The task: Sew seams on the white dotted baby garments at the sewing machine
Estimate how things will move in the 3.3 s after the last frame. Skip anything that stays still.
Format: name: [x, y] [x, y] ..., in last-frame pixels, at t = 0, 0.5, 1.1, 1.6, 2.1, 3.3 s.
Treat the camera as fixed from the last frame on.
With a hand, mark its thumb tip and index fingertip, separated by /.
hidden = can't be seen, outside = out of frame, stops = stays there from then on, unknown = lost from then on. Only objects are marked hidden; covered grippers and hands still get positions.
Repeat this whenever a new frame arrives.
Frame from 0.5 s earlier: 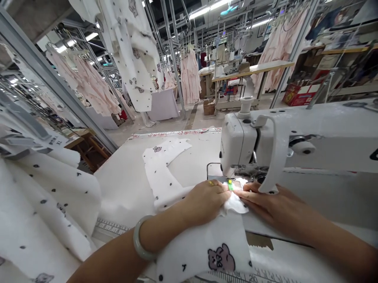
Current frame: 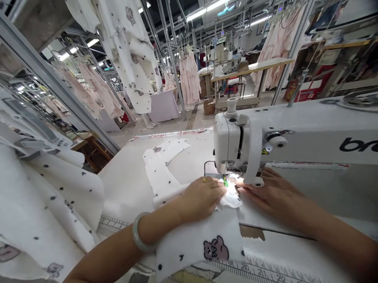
white dotted fabric strip with bear prints: [195, 220] [189, 208] [191, 202] [190, 195] [188, 192] [205, 228]
left hand: [222, 197]/[228, 196] [216, 193]/[226, 193] [217, 196]/[226, 193] [209, 189]/[223, 182] [182, 167]/[180, 164] [235, 240]/[229, 193]
right hand: [241, 188]/[246, 195] [239, 197]/[235, 203] [237, 199]/[231, 202] [241, 194]/[235, 195] [242, 188]/[239, 193] [231, 214]/[222, 206]

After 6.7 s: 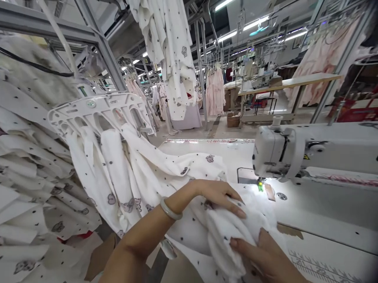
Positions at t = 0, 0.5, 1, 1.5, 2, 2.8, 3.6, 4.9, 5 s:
white dotted baby garment: [192, 208] [199, 196] [209, 207] [211, 203] [212, 200] [211, 200] [212, 205] [214, 203] [213, 199]
left hand: [245, 219]/[239, 216] [217, 145]/[212, 150] [236, 177]/[239, 175] [252, 185]/[249, 183] [259, 195]/[254, 194] [259, 196]/[256, 192] [258, 193]/[255, 192] [275, 211]/[269, 193] [287, 245]/[279, 221]

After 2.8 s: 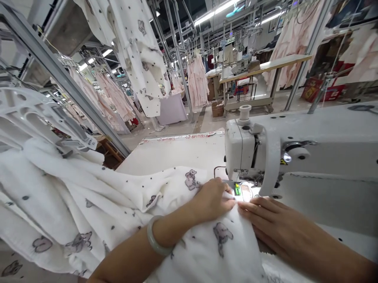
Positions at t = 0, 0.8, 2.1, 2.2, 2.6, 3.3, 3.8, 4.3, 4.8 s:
left hand: [235, 203]/[232, 197] [234, 198]/[231, 196] [249, 227]/[243, 200] [263, 282]/[255, 239] [253, 262]/[257, 239] [237, 208]/[248, 212] [222, 235]/[234, 224] [233, 205]/[232, 198] [239, 203]/[232, 215]
right hand: [250, 227]/[235, 213] [250, 222]/[235, 209] [258, 211]/[249, 204] [263, 207]/[256, 209] [261, 229]/[254, 231] [257, 216]/[245, 209] [263, 260]/[246, 268] [252, 220]/[238, 204] [257, 224]/[246, 218]

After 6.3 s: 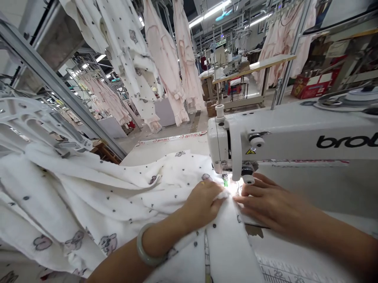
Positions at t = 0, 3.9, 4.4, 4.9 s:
white dotted baby garment: [168, 204] [155, 218] [159, 212] [162, 207]
left hand: [222, 197]/[224, 198] outside outside outside

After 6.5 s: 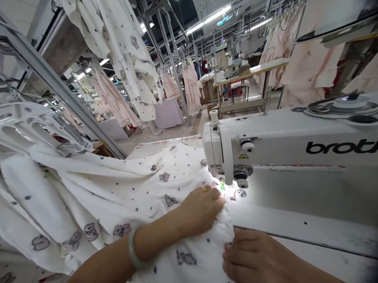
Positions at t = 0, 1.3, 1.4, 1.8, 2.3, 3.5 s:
white dotted fabric strip with bear prints: hidden [207, 264] [208, 265] [209, 259] [208, 244] [215, 256]
white dotted baby garment: [168, 200] [168, 184] [169, 184] [163, 182] stops
left hand: [216, 206]/[224, 206] [213, 196]/[221, 196] [213, 193]/[218, 192] [227, 210]/[222, 204] [213, 192]/[199, 201] [219, 219]/[227, 213]
right hand: [229, 268]/outside [230, 208]/[233, 224] [229, 205]/[231, 221] [232, 204]/[223, 201] [232, 209]/[225, 215] [236, 217]/[225, 215]

